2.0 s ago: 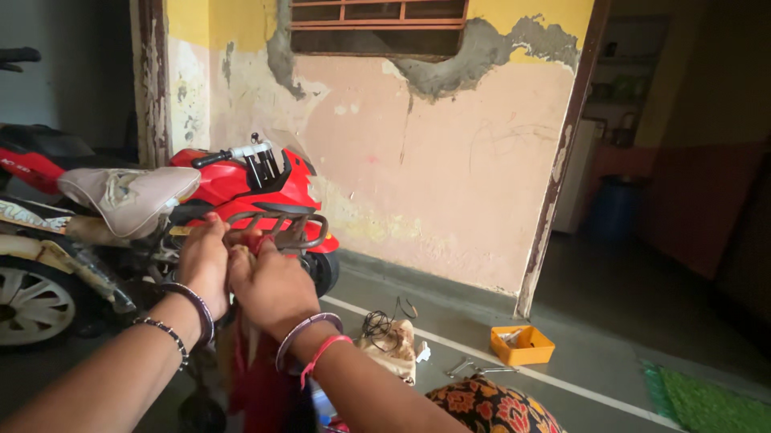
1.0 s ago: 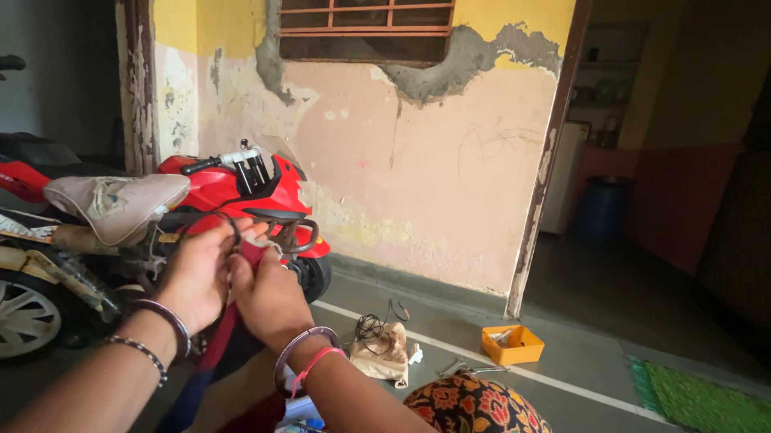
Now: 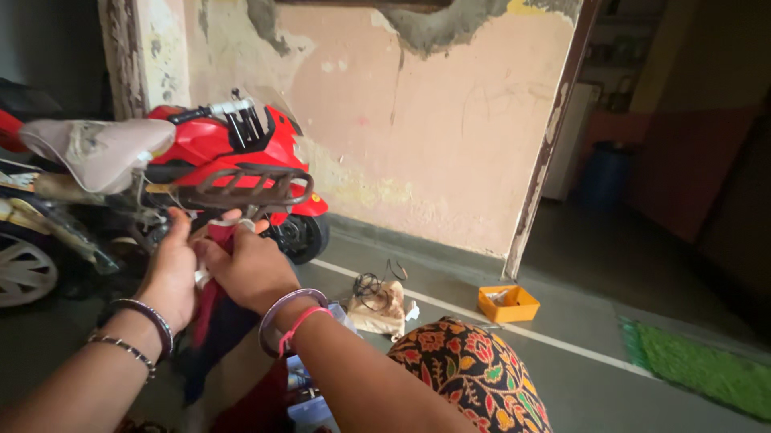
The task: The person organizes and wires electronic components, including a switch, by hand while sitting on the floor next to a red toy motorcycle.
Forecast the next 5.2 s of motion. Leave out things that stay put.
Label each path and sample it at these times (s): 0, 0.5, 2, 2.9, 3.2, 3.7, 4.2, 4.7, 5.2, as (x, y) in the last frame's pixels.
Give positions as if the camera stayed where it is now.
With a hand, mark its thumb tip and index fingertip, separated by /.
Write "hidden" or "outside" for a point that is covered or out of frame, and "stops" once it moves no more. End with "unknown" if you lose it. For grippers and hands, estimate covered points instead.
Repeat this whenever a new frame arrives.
red, navy and cream striped cloth: (217, 315) (329, 309) (400, 331) (401, 318) (400, 324) (396, 317) (402, 331) (401, 339) (396, 337)
black twisted cable with white plug: (254, 269) (272, 307) (359, 331) (362, 297) (353, 314) (355, 302) (332, 297) (351, 308) (338, 317)
left hand: (175, 210)/(236, 220) (299, 244)/(300, 254) (364, 274)/(361, 271) (344, 255)/(339, 260) (367, 288)/(348, 295) (352, 282)/(348, 291) (329, 268)/(324, 281) (354, 265)/(346, 279) (333, 274)/(327, 285)
right hand: (203, 246)/(236, 245) (331, 249)/(333, 248) (378, 292)/(381, 296) (384, 292)/(388, 298) (382, 294)/(386, 292) (398, 279)/(400, 272) (417, 286)/(420, 283) (369, 305)/(378, 310) (360, 305)/(368, 307)

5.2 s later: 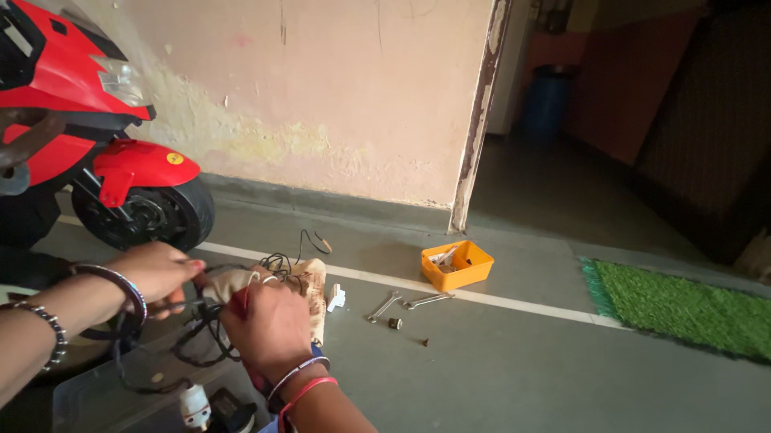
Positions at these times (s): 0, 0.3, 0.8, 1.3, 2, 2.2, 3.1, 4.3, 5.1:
red, navy and cream striped cloth: (263, 380) (278, 390) (266, 383) (301, 422) (339, 361) (339, 361) (339, 361) hidden hidden
black twisted cable with white plug: (202, 334) (211, 330) (213, 334) (202, 332) (217, 347) (198, 343) outside hidden outside
left hand: (197, 265)/(193, 282) (193, 266)/(201, 285) (203, 273)/(208, 286) (197, 274)/(207, 283) (201, 289)/(213, 300) (197, 278)/(197, 313) outside unknown
right hand: (229, 313)/(246, 314) (259, 322)/(268, 318) (231, 293)/(264, 307) (280, 354)/(295, 345) (243, 302)/(242, 298) (234, 279)/(232, 273) outside unknown

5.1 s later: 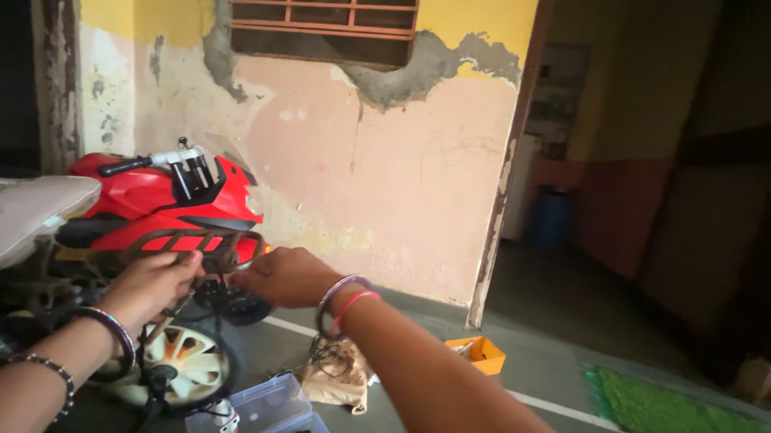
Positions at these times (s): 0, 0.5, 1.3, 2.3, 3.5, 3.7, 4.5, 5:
black twisted cable with white plug: (214, 295) (210, 264) (196, 273) (190, 287) (197, 300) (179, 285) (79, 244) (40, 228)
left hand: (197, 258)/(203, 279) (184, 237)/(203, 259) (185, 217)/(203, 239) (199, 248)/(194, 272) (246, 321)/(241, 306) (223, 313)/(221, 293) (167, 235)/(163, 233) (125, 219)/(108, 208)
right hand: (236, 281)/(256, 288) (256, 256)/(253, 223) (211, 263)/(244, 259) (199, 247)/(197, 233) (215, 259)/(222, 256) (191, 269)/(183, 249) (183, 296)/(152, 194) (210, 283)/(216, 266)

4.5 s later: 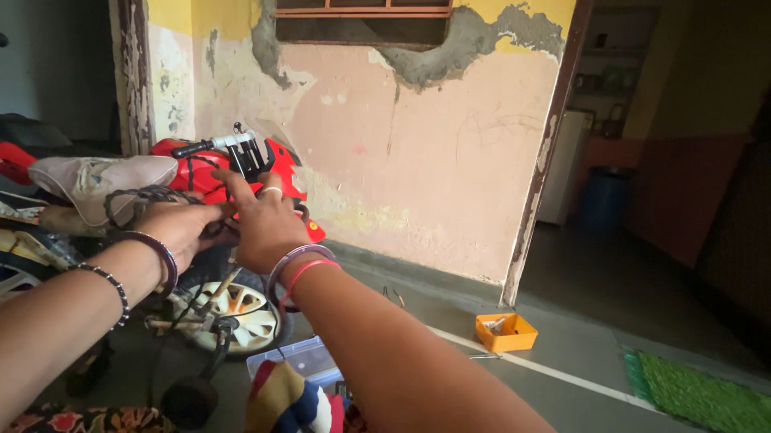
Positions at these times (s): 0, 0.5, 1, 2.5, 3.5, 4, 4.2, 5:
black twisted cable with white plug: (163, 207) (134, 194) (231, 232) (236, 238) (238, 222) (233, 223) (237, 223) (229, 238)
left hand: (226, 204)/(222, 202) (194, 188)/(182, 180) (214, 215)/(217, 233) (220, 225)/(232, 225) (214, 224)/(223, 221) (216, 219)/(226, 213) (218, 215)/(226, 219) (215, 193)/(233, 218)
right hand: (240, 250)/(216, 166) (260, 245)/(264, 232) (279, 204)/(277, 205) (247, 185)/(257, 194) (230, 211)/(237, 225) (243, 221)/(232, 228) (243, 235)/(233, 227) (262, 220)/(262, 219)

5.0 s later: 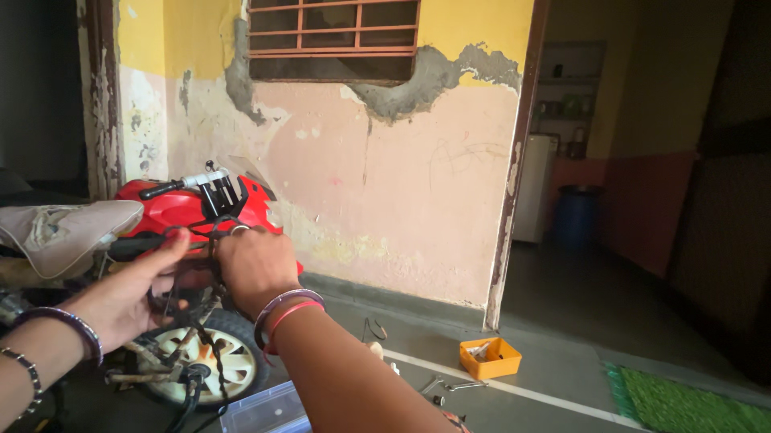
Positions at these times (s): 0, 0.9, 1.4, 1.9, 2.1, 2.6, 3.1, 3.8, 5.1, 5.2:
black twisted cable with white plug: (199, 283) (204, 290) (193, 304) (210, 298) (214, 296) (229, 354) (225, 355) (219, 348) (240, 320) (236, 309)
left hand: (183, 238)/(203, 261) (201, 290)/(211, 288) (198, 279)/(208, 286) (191, 301)/(208, 291) (176, 314)/(197, 302) (222, 289)/(240, 291) (230, 292)/(238, 293) (201, 257)/(221, 252) (246, 318)/(258, 285) (237, 296)/(255, 302)
right hand: (233, 262)/(233, 262) (244, 266)/(239, 256) (221, 273)/(226, 286) (277, 257)/(295, 264) (308, 246)/(300, 254) (231, 235)/(231, 235) (234, 233)/(233, 238) (228, 301)/(238, 303) (240, 247)/(250, 257) (257, 230)/(262, 254)

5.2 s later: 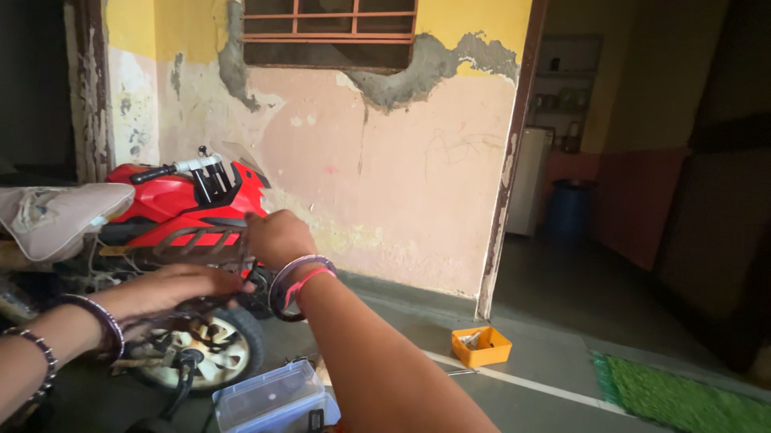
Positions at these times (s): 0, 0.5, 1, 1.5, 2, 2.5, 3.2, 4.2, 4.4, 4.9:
black twisted cable with white plug: (229, 295) (225, 279) (210, 270) (229, 255) (235, 269) (225, 278) (235, 266) (216, 275) (221, 262) (223, 296)
left hand: (229, 281)/(248, 288) (214, 256)/(214, 287) (198, 231)/(221, 252) (205, 241)/(222, 260) (254, 297)/(253, 234) (230, 253)/(237, 247) (214, 265)/(230, 259) (190, 242)/(203, 246) (189, 245)/(199, 244) (204, 251)/(213, 254)
right hand: (249, 215)/(255, 240) (261, 199)/(254, 217) (228, 230)/(219, 249) (272, 216)/(258, 231) (260, 220)/(253, 242) (245, 214)/(241, 231) (264, 210)/(252, 230) (227, 235)/(234, 253) (253, 212)/(244, 218) (229, 242)/(240, 228)

